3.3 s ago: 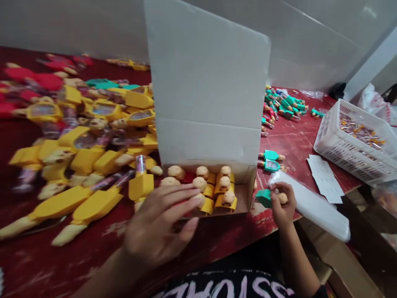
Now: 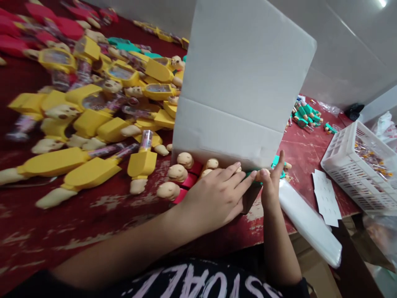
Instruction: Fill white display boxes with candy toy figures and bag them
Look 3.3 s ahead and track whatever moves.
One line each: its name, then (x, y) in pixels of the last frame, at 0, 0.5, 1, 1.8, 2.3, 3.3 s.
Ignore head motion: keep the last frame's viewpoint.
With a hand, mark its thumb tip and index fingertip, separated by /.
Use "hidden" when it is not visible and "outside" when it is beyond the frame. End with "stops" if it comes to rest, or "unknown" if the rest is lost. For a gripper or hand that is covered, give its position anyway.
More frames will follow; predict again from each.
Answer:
green candy toy figure: (283, 175) (283, 175) (276, 171) (321, 199) (253, 205) (250, 184)
left hand: (243, 193)/(254, 174) (241, 191)/(257, 171) (242, 200)/(248, 185) (242, 200)/(240, 189) (238, 210)/(238, 192) (239, 196)/(259, 172)
right hand: (261, 168)/(278, 149) (256, 166)/(269, 150) (284, 174)/(287, 178) (349, 189)/(338, 192) (260, 202)/(258, 212) (280, 163)/(283, 160)

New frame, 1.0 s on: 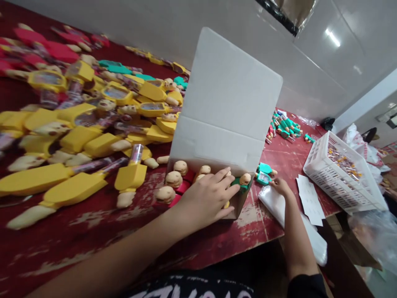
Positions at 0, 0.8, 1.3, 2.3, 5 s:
green candy toy figure: (264, 178) (300, 196) (241, 205) (238, 187) hidden
white display box with printed lid: (214, 167) (214, 167) (214, 167) (214, 167) (211, 224)
left hand: (231, 202)/(236, 188) (232, 202)/(229, 192) (228, 212)/(228, 195) (229, 199)/(246, 176) unknown
right hand: (270, 180)/(273, 184) (318, 184)/(312, 188) (247, 201)/(246, 210) (267, 170)/(269, 167) (329, 195)/(276, 183)

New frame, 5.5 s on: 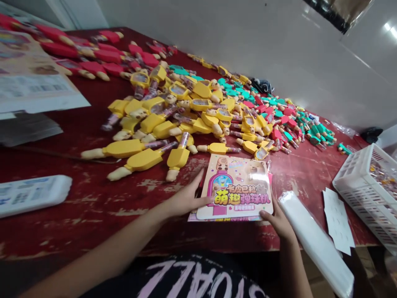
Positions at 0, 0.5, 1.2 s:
left hand: (216, 194)/(210, 167) (216, 176)/(208, 162) (208, 192)/(204, 177)
right hand: (260, 209)/(265, 188) (259, 196)/(261, 195) (260, 211)/(266, 217)

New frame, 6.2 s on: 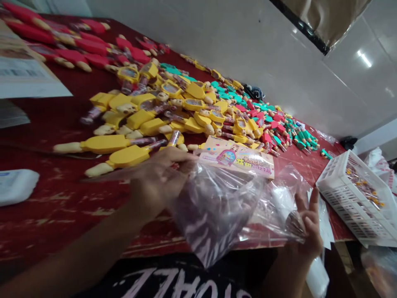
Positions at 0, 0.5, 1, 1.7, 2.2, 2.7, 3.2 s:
clear plastic bag: (217, 207) (195, 214) (175, 220) (152, 249) (274, 109) (246, 130) (240, 158)
clear plastic bag: (282, 203) (289, 205) (301, 209) stops

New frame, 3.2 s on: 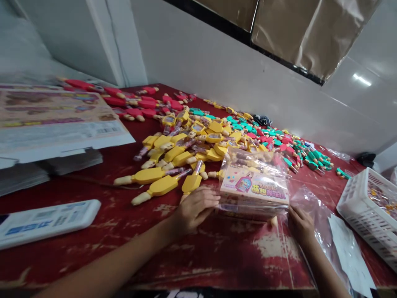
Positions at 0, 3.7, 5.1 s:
white display box with printed lid: (253, 192) (253, 192) (259, 238)
clear plastic bag: (254, 182) (246, 254) (242, 273)
right hand: (288, 213)/(281, 208) (318, 236)/(300, 259) (232, 266)/(234, 255)

